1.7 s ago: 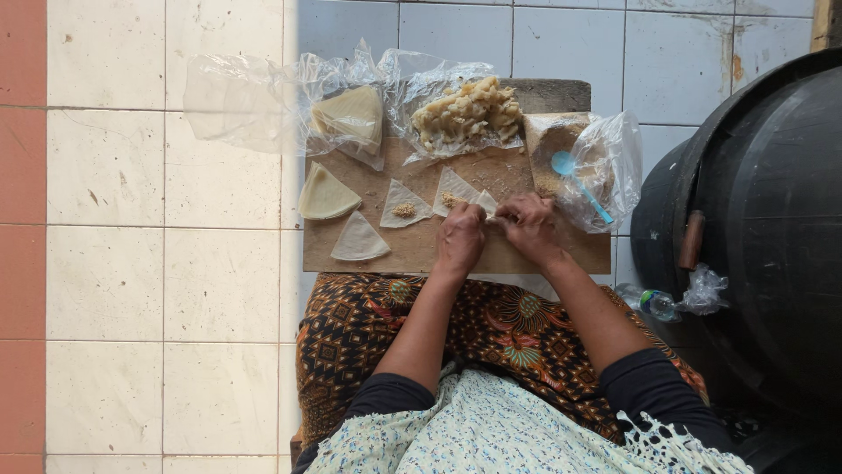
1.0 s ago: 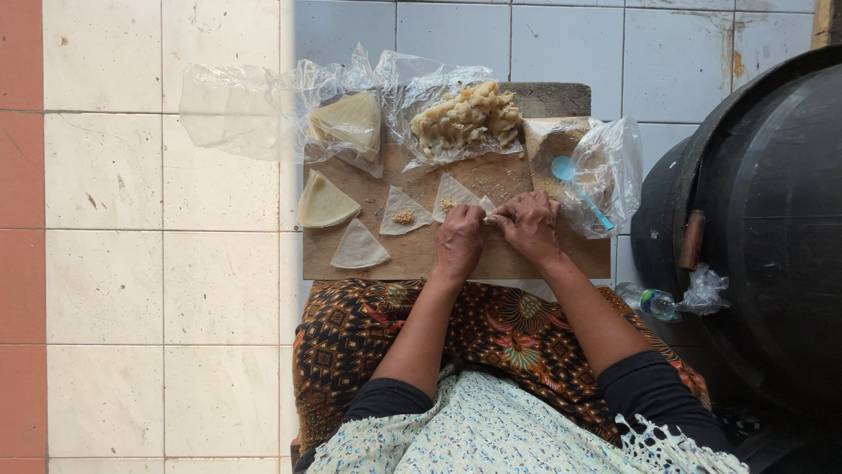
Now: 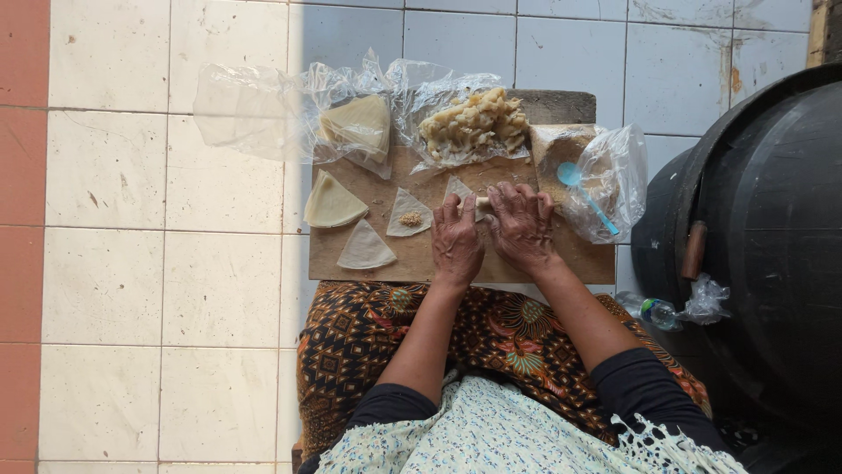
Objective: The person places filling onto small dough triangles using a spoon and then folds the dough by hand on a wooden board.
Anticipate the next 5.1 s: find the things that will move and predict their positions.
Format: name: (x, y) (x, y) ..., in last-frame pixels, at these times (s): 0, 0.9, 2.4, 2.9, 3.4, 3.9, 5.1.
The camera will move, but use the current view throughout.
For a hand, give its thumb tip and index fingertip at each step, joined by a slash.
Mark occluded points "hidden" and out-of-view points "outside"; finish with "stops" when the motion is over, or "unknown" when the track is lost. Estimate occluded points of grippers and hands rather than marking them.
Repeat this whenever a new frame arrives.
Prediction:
left hand: (480, 223)/(470, 196) (453, 223)/(442, 222) (456, 218)/(449, 204) (460, 220)/(459, 217) (459, 216)/(453, 207) (461, 219)/(464, 213) (461, 218)/(459, 215)
right hand: (488, 219)/(494, 192) (507, 238)/(510, 229) (483, 225)/(471, 216) (487, 229)/(473, 218) (485, 230)/(472, 219) (479, 217)/(474, 209) (474, 219)/(471, 207)

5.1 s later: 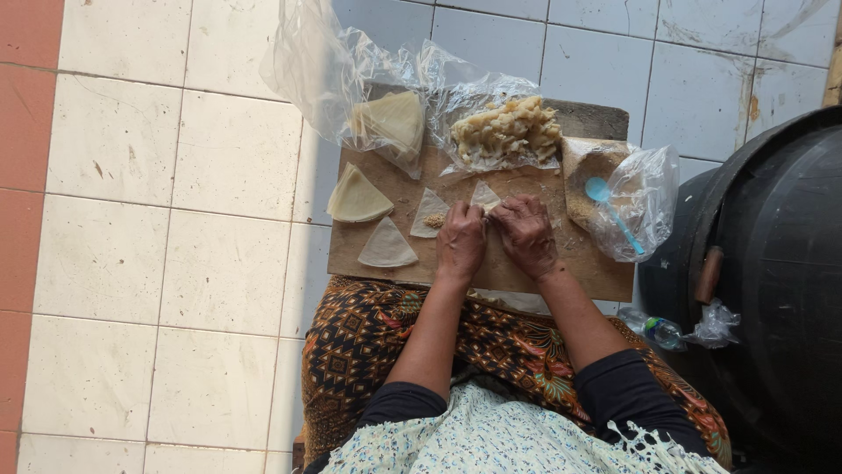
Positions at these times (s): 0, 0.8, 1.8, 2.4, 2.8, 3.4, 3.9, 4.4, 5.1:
triangular dough wrapper: (485, 201) (485, 197) (483, 191) (481, 190) (483, 186) (475, 177) hidden hidden hidden
left hand: (481, 218)/(479, 215) (479, 208)/(475, 201) (474, 202)/(473, 197) (472, 197)/(471, 195) (471, 204)/(472, 186) (459, 196)/(459, 171) (483, 224)/(486, 222) (423, 228)/(416, 228) (438, 221)/(433, 219)
right hand: (494, 220)/(493, 208) (493, 205)/(497, 201) (492, 200)/(492, 192) (489, 193)/(492, 188) (488, 208)/(489, 190) (482, 191)/(487, 170) (491, 243)/(487, 242) (506, 275)/(508, 268) (472, 218)/(477, 217)

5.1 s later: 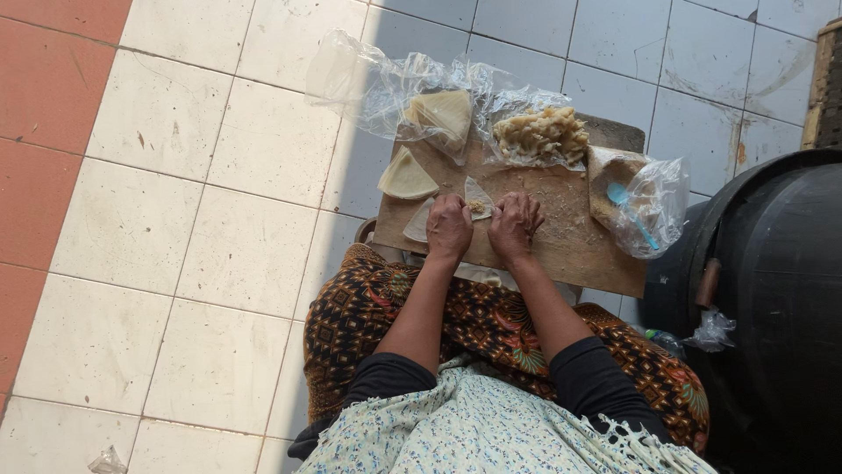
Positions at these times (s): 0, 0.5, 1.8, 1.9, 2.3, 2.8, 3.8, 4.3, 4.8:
triangular dough wrapper: (478, 203) (476, 203) (471, 194) (472, 194) (472, 193) (470, 191) (470, 187) (464, 180) (456, 182)
right hand: (494, 212)/(499, 210) (493, 212)/(502, 208) (486, 217)/(480, 210) (483, 213)/(482, 205) (482, 205)/(481, 201) (479, 208)/(479, 201) (480, 200)/(477, 194) (474, 201)/(471, 186) (470, 202)/(469, 177)

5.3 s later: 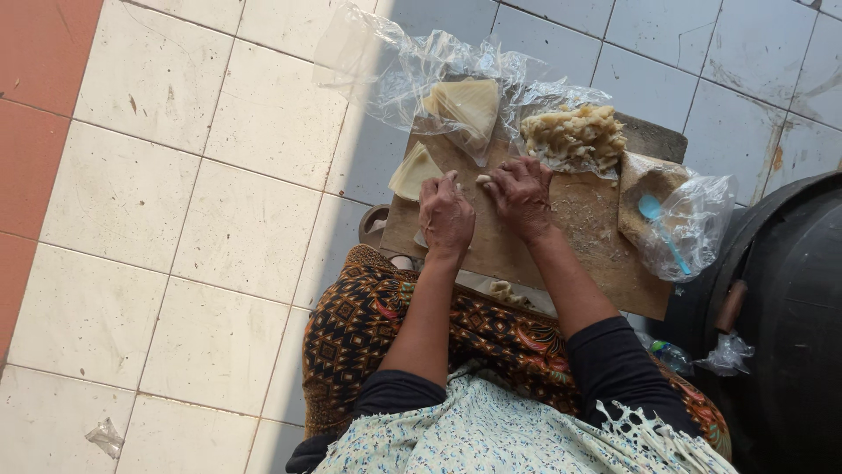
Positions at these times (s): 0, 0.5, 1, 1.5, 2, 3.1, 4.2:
triangular dough wrapper: (421, 236) (421, 236) (499, 233) (530, 250) (524, 255) stops
left hand: (456, 187)/(453, 172) (442, 233)/(422, 224) (493, 243)/(487, 239) (509, 239)/(506, 227) (508, 249)/(499, 242) stops
right hand: (486, 188)/(493, 173) (518, 271)/(522, 266) (521, 248)/(527, 248) (655, 239)/(658, 227) (567, 182)/(560, 147) (561, 168)/(544, 161) (534, 259)/(525, 225)

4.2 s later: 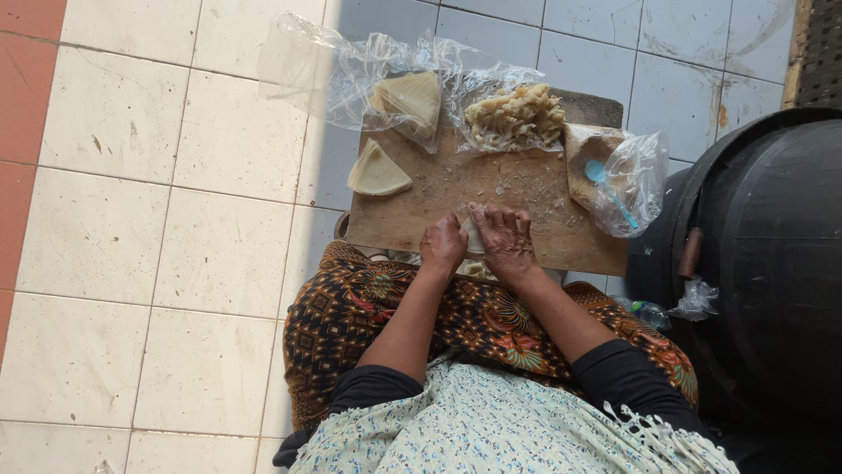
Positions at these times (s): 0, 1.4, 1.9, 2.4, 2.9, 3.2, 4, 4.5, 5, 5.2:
blue plastic spoon: (609, 191) (608, 181) (624, 195) (658, 192) (498, 220) (501, 228) (551, 200) (637, 197) (625, 194) (625, 194)
left hand: (464, 231)/(457, 229) (458, 234)/(454, 228) (418, 238)/(410, 231) (362, 291)/(339, 269) (348, 287)/(316, 270) (348, 288)/(316, 270) (352, 291)/(321, 276) (423, 252)/(407, 237) (447, 225)/(440, 220) (457, 225)/(455, 220)
right hand: (490, 238)/(475, 206) (625, 200)/(624, 192) (642, 208)/(640, 206) (676, 218)/(672, 216) (526, 228)/(523, 227) (529, 234)/(528, 229) (585, 222)/(579, 218) (654, 209)/(649, 202) (490, 236)/(503, 229) (484, 235)/(494, 230)

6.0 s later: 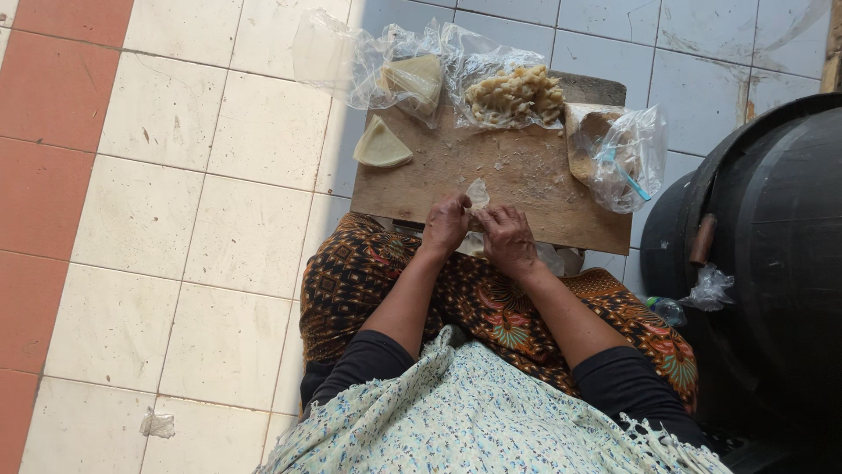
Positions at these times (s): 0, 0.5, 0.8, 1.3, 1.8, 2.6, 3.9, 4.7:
left hand: (467, 212)/(467, 203) (470, 211)/(472, 210) (473, 211)/(471, 208) (467, 214)/(469, 210) (475, 207)/(475, 204) (476, 206)/(475, 199) (472, 349)/(473, 354) (463, 327)/(463, 338)
right hand: (488, 230)/(480, 210) (485, 218)/(482, 207) (484, 211)/(488, 204) (486, 217)/(482, 208) (484, 212)/(484, 204) (484, 216)/(486, 193) (493, 244)/(494, 238) (402, 180)/(397, 161)

